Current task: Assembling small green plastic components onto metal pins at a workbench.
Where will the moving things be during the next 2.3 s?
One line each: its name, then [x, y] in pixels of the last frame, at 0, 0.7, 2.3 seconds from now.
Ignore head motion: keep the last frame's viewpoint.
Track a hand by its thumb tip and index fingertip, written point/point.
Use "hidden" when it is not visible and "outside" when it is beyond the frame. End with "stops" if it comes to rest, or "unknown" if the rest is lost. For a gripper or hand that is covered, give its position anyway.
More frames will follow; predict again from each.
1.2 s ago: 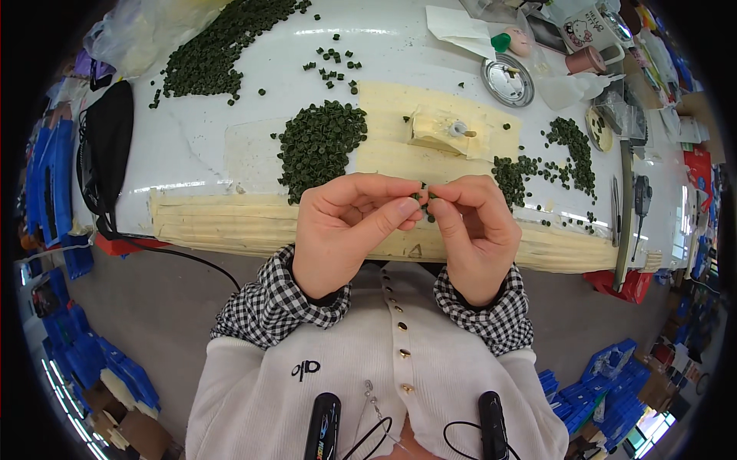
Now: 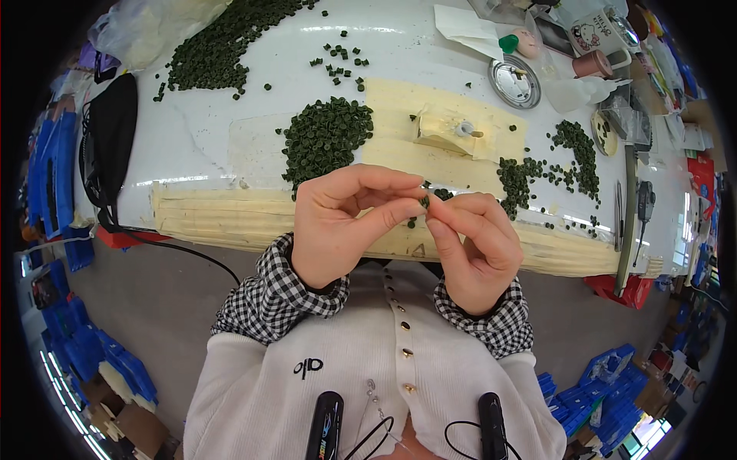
small green plastic component: [425, 202] [421, 198] [419, 187]
right hand: [430, 225]/[431, 198] [428, 223]/[427, 197] [487, 139]/[494, 127]

